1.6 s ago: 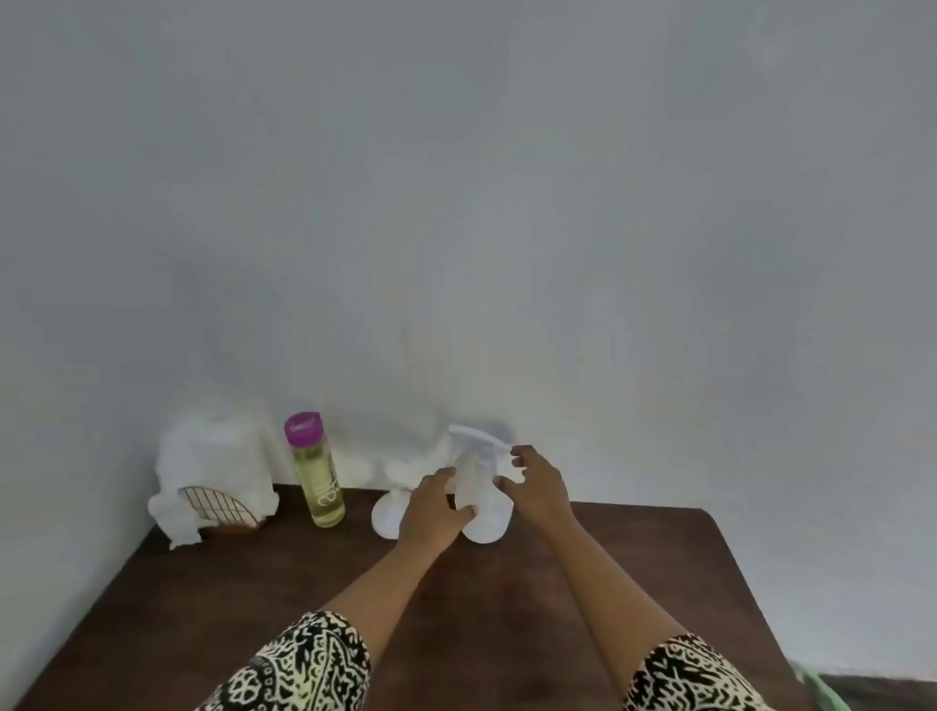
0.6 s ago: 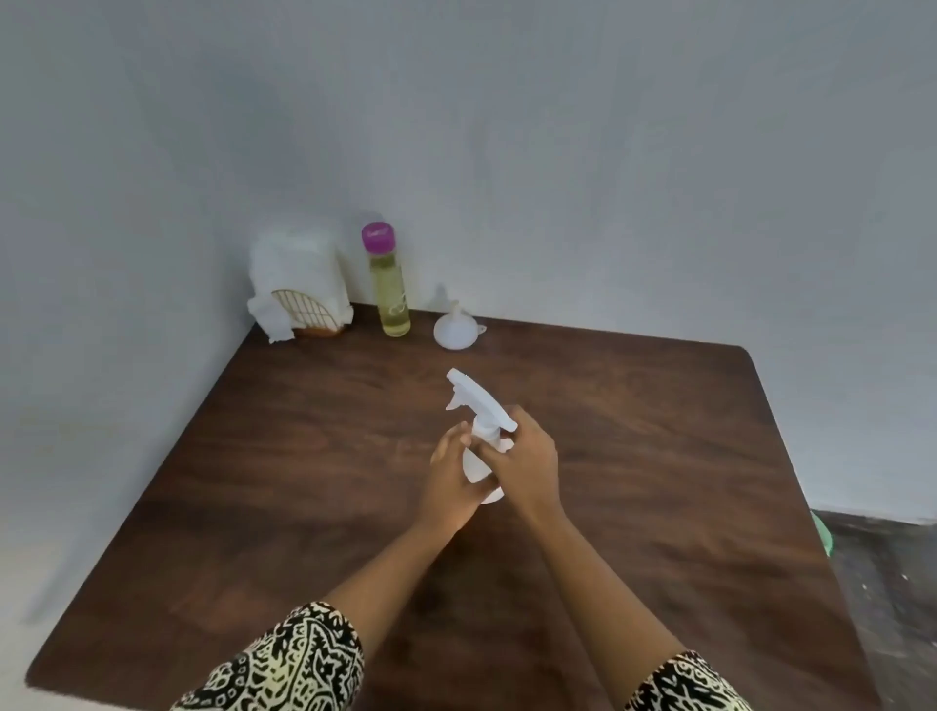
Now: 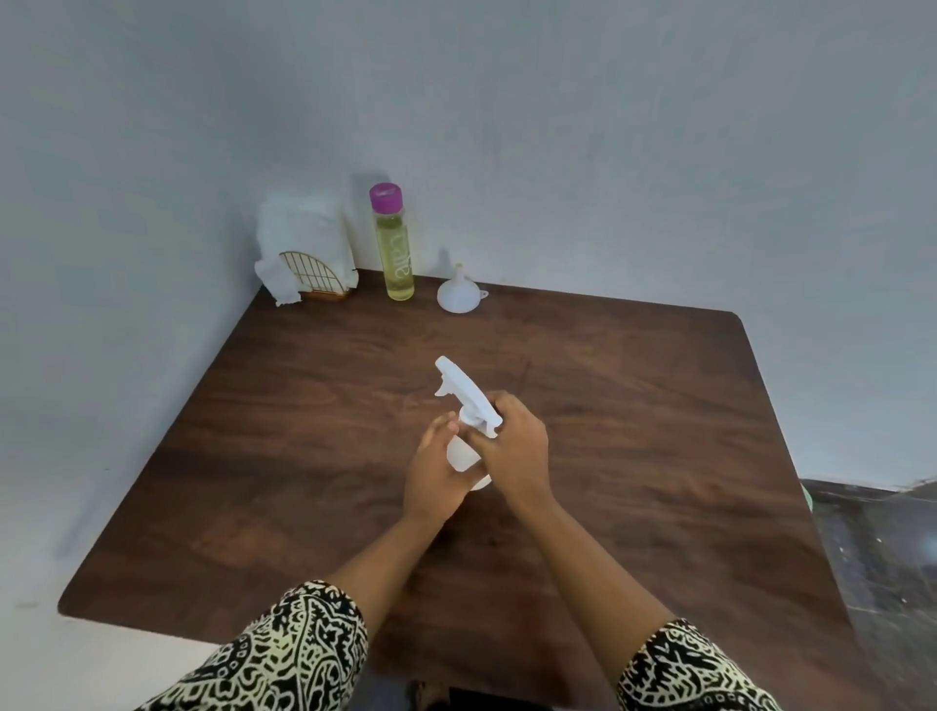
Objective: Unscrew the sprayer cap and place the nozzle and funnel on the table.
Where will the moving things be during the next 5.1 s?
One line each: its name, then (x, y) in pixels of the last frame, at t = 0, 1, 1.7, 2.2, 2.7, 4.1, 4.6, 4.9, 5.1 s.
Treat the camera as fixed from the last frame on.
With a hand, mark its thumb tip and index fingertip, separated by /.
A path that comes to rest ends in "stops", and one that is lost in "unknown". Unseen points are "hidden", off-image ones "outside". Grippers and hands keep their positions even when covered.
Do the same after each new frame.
white plastic spray bottle body: (467, 457) (470, 457) (471, 456) (472, 455) (471, 454) (478, 450) (475, 447) (468, 434) (464, 433)
white trigger sprayer with tube: (468, 396) (464, 402) (465, 395) (466, 394) (466, 391) (481, 349) (499, 241) (501, 200) (508, 175)
left hand: (495, 457)/(471, 420) (496, 457)/(479, 417) (497, 457)/(478, 414) (500, 457)/(475, 412) (498, 454)/(476, 408) (500, 459)/(471, 413) (495, 459)/(460, 412) (486, 450)/(458, 403) (483, 447)/(456, 401)
right hand: (456, 421)/(477, 423) (452, 430)/(485, 415) (458, 427)/(480, 415) (460, 427)/(476, 412) (457, 420)/(485, 412) (472, 386)/(496, 366) (479, 290)/(502, 260) (476, 242)/(501, 226) (484, 213)/(505, 198)

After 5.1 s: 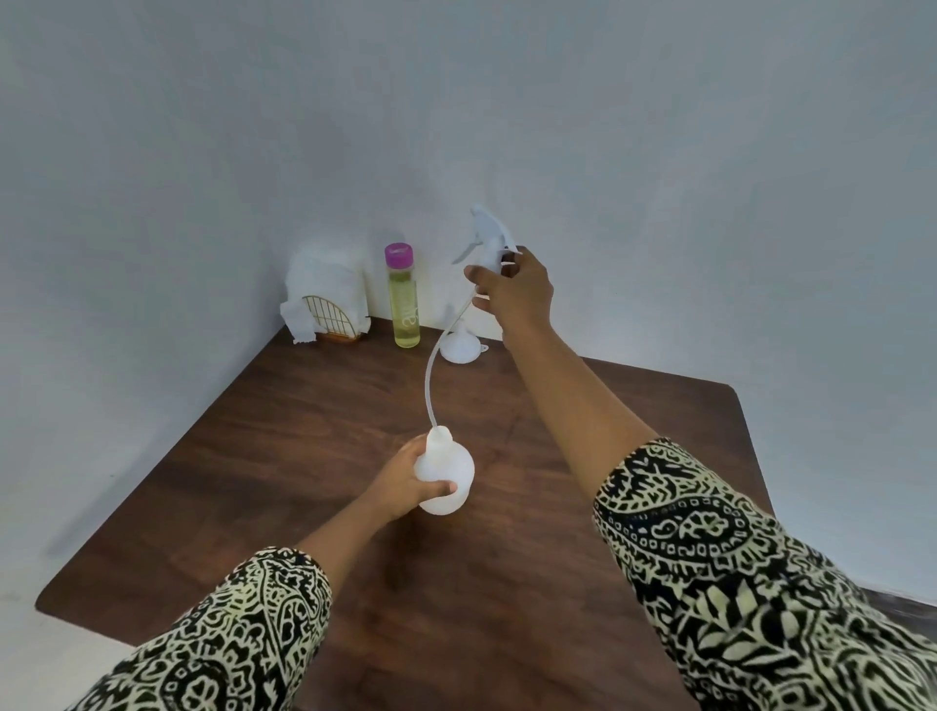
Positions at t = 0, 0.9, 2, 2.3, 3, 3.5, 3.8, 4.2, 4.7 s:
white plastic spray bottle body: (444, 474) (444, 473) (444, 471) (445, 469) (440, 455) (441, 452) (441, 455) (436, 486) (436, 486)
white trigger sprayer with tube: (490, 239) (508, 370) (516, 461) (527, 464) stops
white plastic funnel: (461, 344) (461, 344) (461, 344) (461, 344) (461, 344) (459, 344) (452, 330) (428, 346) (429, 380)
left hand: (458, 488)/(441, 443) (459, 490)/(439, 443) (457, 485)/(438, 438) (458, 485)/(440, 437) (458, 466)/(434, 427) (456, 465)/(435, 422) (457, 470)/(438, 426) (431, 457)/(409, 406) (383, 382)/(389, 384)
right hand: (467, 269)/(489, 258) (504, 398)/(515, 390) (520, 479)/(539, 467) (527, 486)/(551, 476) (484, 351)/(491, 339) (467, 320)/(463, 315) (476, 315)/(477, 311) (472, 361)/(476, 361) (438, 432)/(436, 412)

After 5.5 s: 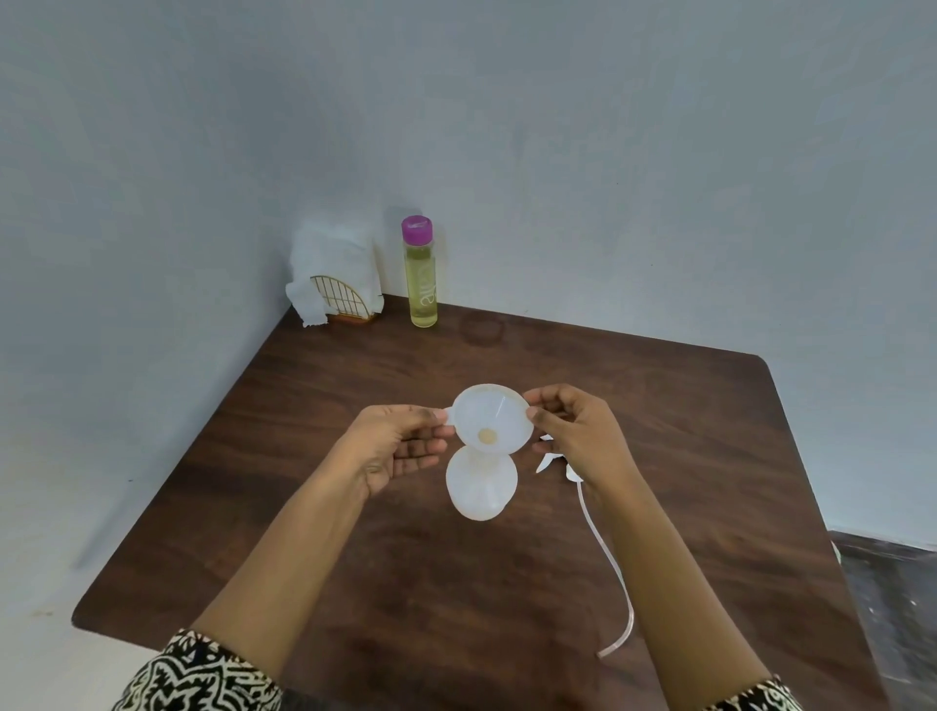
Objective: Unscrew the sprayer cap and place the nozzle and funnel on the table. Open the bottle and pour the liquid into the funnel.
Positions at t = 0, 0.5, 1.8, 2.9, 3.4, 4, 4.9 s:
clear bottle of yellow liquid: (422, 284) (422, 284) (401, 276) (347, 438) (354, 452) (368, 459) (378, 450)
purple screw cap: (417, 230) (417, 230) (391, 198) (312, 350) (309, 383) (337, 386) (348, 381)
left hand: (447, 416)/(451, 420) (438, 399)/(435, 398) (420, 241)/(395, 236) (386, 394)/(347, 367) (390, 418)/(351, 383) (405, 428)/(368, 388) (413, 421)/(377, 386)
right hand: (533, 409)/(525, 401) (537, 397)/(533, 389) (372, 196)/(404, 174) (257, 349)/(317, 314) (227, 379)/(342, 352) (271, 388)/(353, 371) (263, 376)/(397, 366)

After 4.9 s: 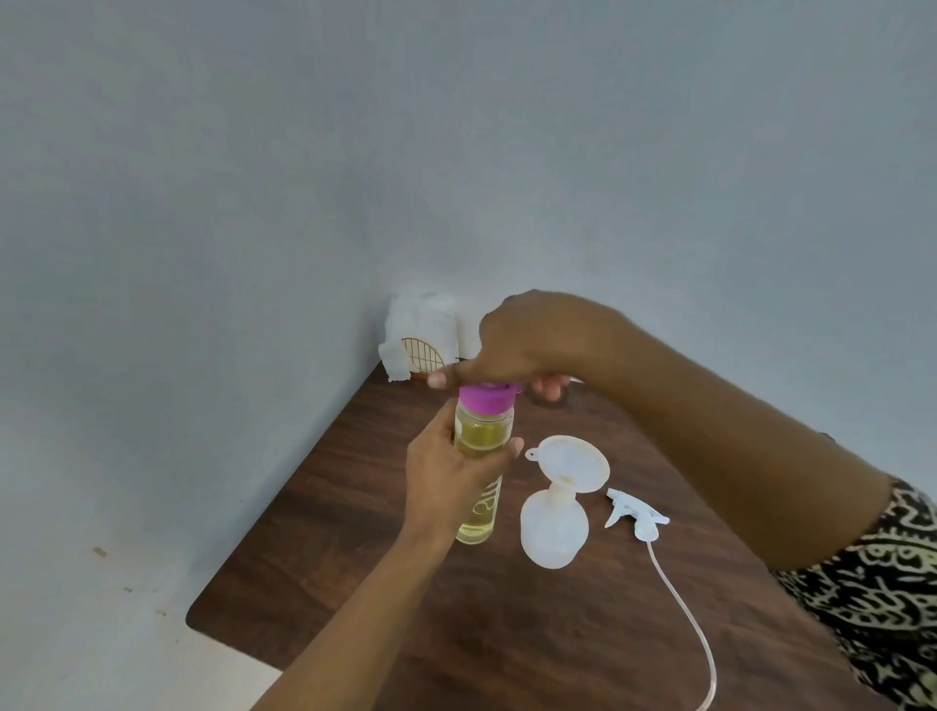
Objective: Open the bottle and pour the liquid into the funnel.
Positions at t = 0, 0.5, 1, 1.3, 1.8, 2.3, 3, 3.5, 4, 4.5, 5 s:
clear bottle of yellow liquid: (482, 471) (496, 478) (576, 478) (621, 518) (665, 553) (677, 558) (677, 498) (681, 471) (662, 476) (650, 478) (655, 473)
purple screw cap: (488, 396) (500, 378) (662, 395) (718, 489) (701, 572) stops
left hand: (520, 442)/(490, 412) (539, 451)/(509, 420) (617, 456)/(584, 422) (660, 496)/(621, 460) (699, 537)/(666, 507) (714, 547)/(673, 510) (692, 481)/(601, 402) (537, 454)/(538, 458) (541, 460)/(541, 462) stops
right hand: (431, 386)/(521, 388) (511, 410)/(465, 375) (658, 429)/(652, 360) (718, 517)/(703, 464) (710, 600)/(691, 554) (713, 558)/(688, 498) (653, 533)/(656, 465) (655, 495)/(668, 446) (656, 508)/(660, 461) (655, 500)/(647, 448) (659, 489)/(648, 435)

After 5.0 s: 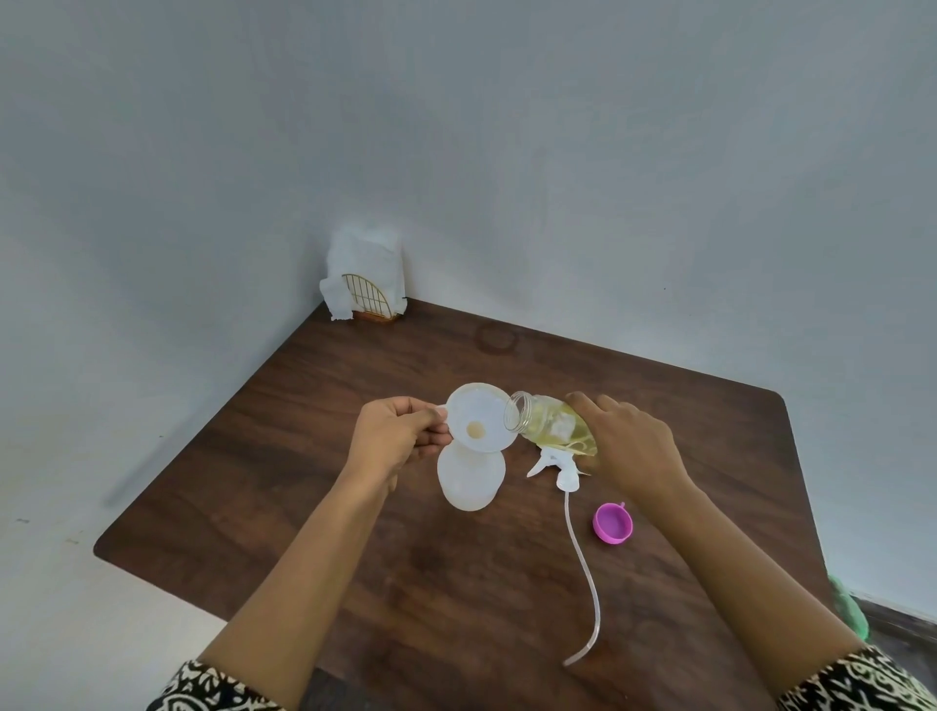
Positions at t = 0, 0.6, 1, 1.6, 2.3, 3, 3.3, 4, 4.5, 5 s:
right hand: (571, 444)/(566, 388) (575, 438)/(565, 386) (579, 432)/(565, 383) (583, 431)/(567, 381) (586, 428)/(568, 380) (584, 428)/(566, 376) (583, 429)/(564, 375) (587, 426)/(563, 375) (586, 429)/(566, 378) (592, 425)/(565, 378)

